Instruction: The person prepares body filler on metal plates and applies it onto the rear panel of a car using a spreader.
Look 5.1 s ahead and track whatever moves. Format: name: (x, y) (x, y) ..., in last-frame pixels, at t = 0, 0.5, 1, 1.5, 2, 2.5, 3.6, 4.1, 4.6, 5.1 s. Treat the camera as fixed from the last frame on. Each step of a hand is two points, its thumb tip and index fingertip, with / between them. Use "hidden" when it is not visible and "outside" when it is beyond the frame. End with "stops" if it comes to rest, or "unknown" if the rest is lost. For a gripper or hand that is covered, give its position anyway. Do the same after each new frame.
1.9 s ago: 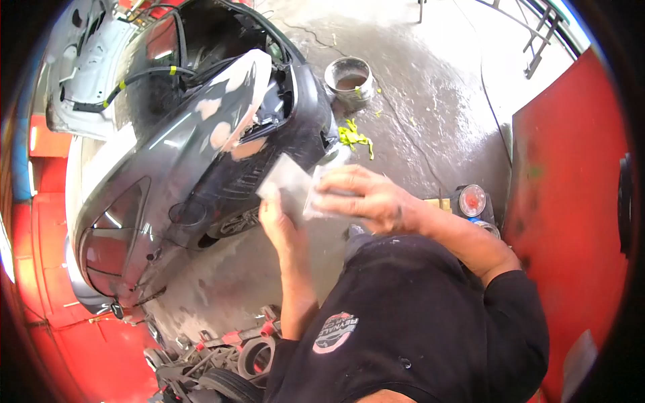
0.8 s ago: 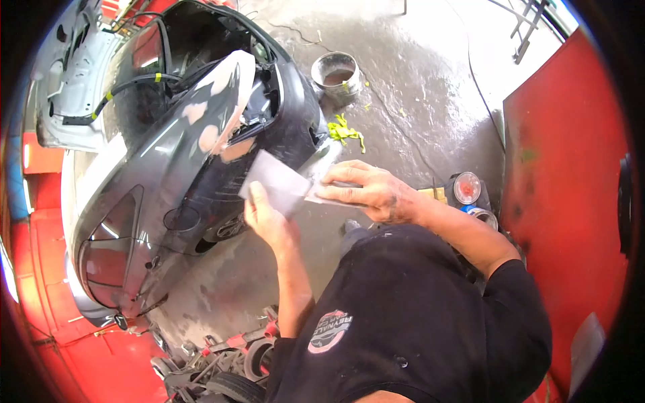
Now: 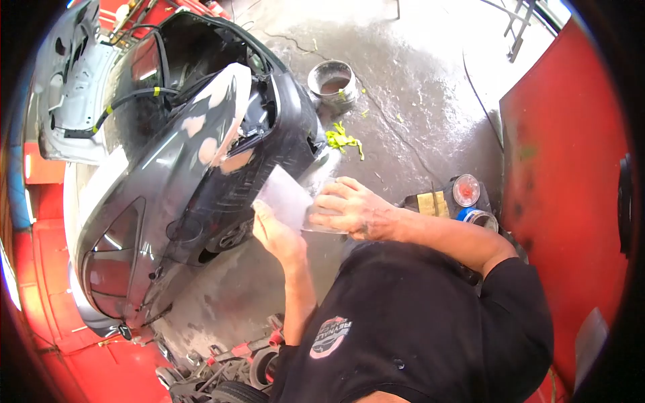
metal plate with a blob of pink filler: (284, 198) (296, 200) (279, 191) (281, 191) (274, 181) (271, 192) (269, 199) (279, 210) (274, 206) (285, 206)
metal plate with a filler-smeared edge: (326, 211) (330, 188) (313, 201) (306, 209) (303, 182) (313, 194) (333, 201) (331, 192) (321, 208) (333, 189)
left hand: (255, 202)/(265, 190) (273, 200)/(278, 190) (250, 198)/(266, 184) (270, 193)/(277, 181) (253, 186)/(271, 174) (245, 194)/(261, 184) (234, 210)/(250, 195) (255, 212)/(262, 200) (246, 211)/(265, 194) (264, 205)/(271, 194)
right hand: (345, 226)/(314, 217) (349, 213)/(313, 203) (327, 218)/(301, 210) (332, 222)/(294, 223) (323, 196)/(298, 191) (336, 210)/(302, 202) (350, 216)/(322, 213) (352, 201)/(321, 198) (341, 224)/(310, 217) (354, 204)/(319, 199)

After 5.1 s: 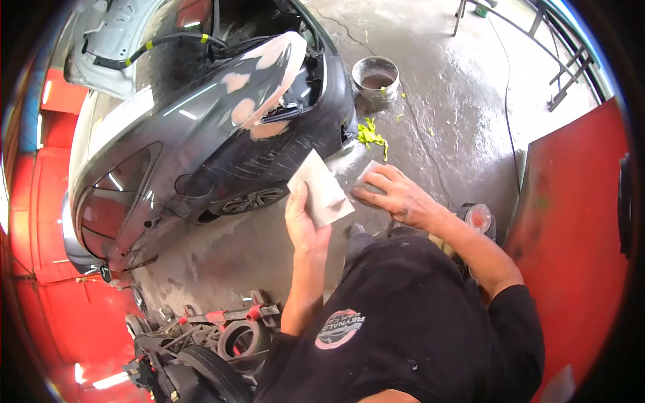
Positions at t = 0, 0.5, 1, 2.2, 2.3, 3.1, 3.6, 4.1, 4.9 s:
metal plate with a blob of pink filler: (321, 188) (319, 180) (330, 183) (325, 173) (320, 171) (318, 172) (318, 157) (285, 119) (280, 46)
metal plate with a filler-smeared edge: (373, 184) (357, 196) (367, 179) (373, 167) (369, 162) (357, 186) (347, 161) (328, 119) (300, 51)
left hand: (299, 182)/(309, 172) (290, 177)/(308, 169) (311, 178)/(318, 169) (302, 168)/(308, 159) (293, 164)/(306, 155) (301, 170)/(313, 164) (293, 160)/(307, 153) (262, 119)/(277, 118) (258, 45)/(279, 47)
right hand: (388, 205)/(358, 191) (373, 216)/(345, 203) (379, 203)/(350, 189) (393, 189)/(359, 173) (388, 183)/(364, 164) (373, 204)/(342, 192) (364, 176)/(336, 164) (355, 138)/(325, 116) (303, 67)/(290, 55)

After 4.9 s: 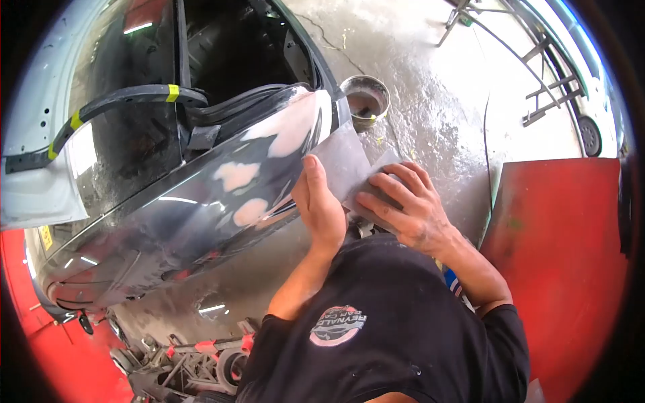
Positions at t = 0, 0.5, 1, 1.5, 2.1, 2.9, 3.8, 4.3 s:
metal plate with a blob of pink filler: (341, 163) (365, 88) (369, 38) (368, 42) (380, 41) (387, 50) (384, 47) (381, 40)
metal plate with a filler-smeared edge: (380, 188) (408, 90) (398, 52) (420, 32) (399, 46) (417, 55) (414, 36) (396, 33)
left hand: (302, 157)/(330, 152) (347, 80)/(363, 75) (354, 36)/(369, 40) (341, 35)/(358, 33) (363, 37)/(380, 42) (367, 43)/(375, 42) (368, 42)/(379, 37) (360, 33)/(377, 38)
right hand: (384, 219)/(366, 197) (418, 110)/(398, 87) (418, 66)/(393, 51) (424, 51)/(408, 29) (413, 61)/(395, 43) (426, 66)/(408, 54) (423, 54)/(406, 32) (413, 43)/(394, 29)

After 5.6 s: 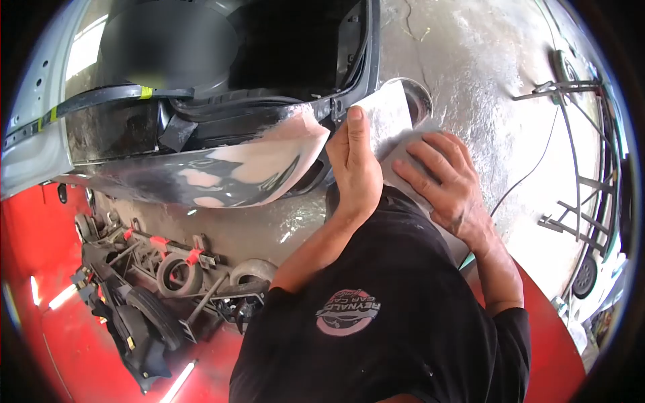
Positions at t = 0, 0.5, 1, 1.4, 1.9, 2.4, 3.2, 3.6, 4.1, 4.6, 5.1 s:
metal plate with a blob of pink filler: (384, 120) (383, 129) (360, 127) (351, 139) (280, 168) (205, 211) (156, 214) (169, 200) (180, 196) (181, 167) (191, 149)
metal plate with a filler-smeared edge: (418, 166) (439, 174) (447, 147) (435, 141) (387, 152) (161, 156) (137, 161) (163, 137) (175, 135) (199, 105) (219, 87)
small black spreader: (176, 133) (176, 133) (176, 133) (176, 133) (176, 133) (182, 127) (196, 113) (333, 114) (321, 109) (321, 111) (322, 127)
left hand: (354, 110)/(384, 115) (358, 110)/(385, 106) (336, 106)/(347, 98) (325, 122)/(337, 111) (246, 163)/(267, 140) (176, 211)/(190, 184) (133, 211)/(139, 192) (138, 196)/(151, 170) (150, 191)/(160, 165) (151, 157)/(172, 137) (162, 137)/(186, 122)
right hand: (427, 192)/(405, 163) (436, 201)/(424, 170) (450, 177)/(434, 153) (437, 169)/(424, 142) (407, 164)/(390, 137) (172, 169)/(176, 168) (196, 121)/(183, 116) (331, 118)/(334, 106) (321, 114)/(327, 107) (314, 117)/(316, 107) (325, 137)/(314, 117)

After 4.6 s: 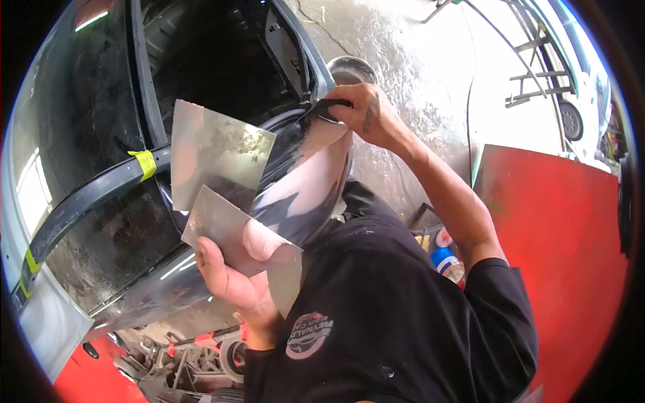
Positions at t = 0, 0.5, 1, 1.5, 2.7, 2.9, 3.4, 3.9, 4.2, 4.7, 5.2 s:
metal plate with a blob of pink filler: (237, 235) (247, 203) (249, 201) (258, 172) (225, 169) (233, 175) (247, 184) (248, 186) (248, 183) (239, 185) (238, 184)
metal plate with a filler-smeared edge: (219, 155) (245, 116) (246, 111) (259, 92) (216, 82) (231, 86) (241, 96) (239, 102) (241, 101) (234, 104) (232, 104)
small black spreader: (331, 108) (374, 108) (341, 117) (345, 167) (351, 136) (331, 126) (320, 117) (322, 118) (318, 125) (314, 130) (308, 130)
left hand: (194, 246)/(201, 210) (203, 208)/(217, 179) (201, 207)/(213, 176) (215, 172)/(231, 150) (176, 176)/(189, 153) (188, 182)/(197, 163) (202, 198)/(210, 173) (204, 204)/(214, 176) (204, 201)/(213, 175) (198, 204)/(208, 177) (197, 202)/(204, 176)
right hand: (336, 113)/(328, 105) (391, 112)/(378, 97) (363, 126)/(348, 112) (372, 193)/(348, 183) (374, 148)/(353, 134) (351, 126)/(334, 117) (342, 121)/(324, 110) (345, 119)/(327, 111) (342, 126)/(323, 119) (332, 129)/(332, 122) (334, 132)/(323, 128)

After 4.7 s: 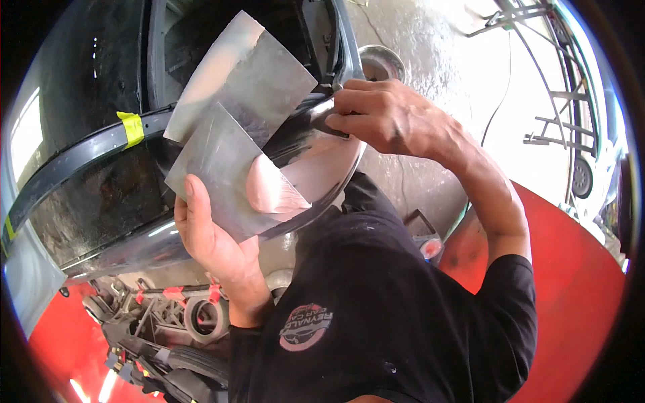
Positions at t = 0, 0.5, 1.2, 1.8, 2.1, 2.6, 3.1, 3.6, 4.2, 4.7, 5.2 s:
metal plate with a blob of pink filler: (233, 172) (232, 170) (248, 167) (253, 159) (263, 144) (234, 154) (267, 158) (274, 156) (267, 153) (258, 148) (248, 145)
metal plate with a filler-smeared edge: (246, 78) (244, 77) (265, 73) (265, 69) (277, 59) (233, 56) (276, 67) (284, 67) (279, 65) (276, 56) (267, 50)
small black spreader: (330, 123) (323, 122) (346, 108) (360, 119) (343, 175) (378, 117) (351, 100) (350, 99) (353, 100) (370, 99) (366, 98)
left hand: (183, 187)/(200, 156) (182, 183)/(197, 153) (196, 174)/(211, 143) (206, 163)/(219, 136) (224, 146)/(238, 121) (187, 161)/(191, 129) (223, 156)/(222, 125) (231, 154)/(228, 123) (220, 156)/(224, 123) (209, 151)/(217, 117) (196, 150)/(211, 120)
right hand: (351, 128)/(352, 120) (351, 132)/(341, 125) (370, 114)/(353, 103) (388, 126)/(372, 115) (378, 193)/(357, 182) (400, 127)/(389, 116) (366, 115)/(357, 99) (368, 111)/(357, 97) (371, 113)/(361, 98) (378, 106)/(367, 94) (372, 101)/(364, 89)

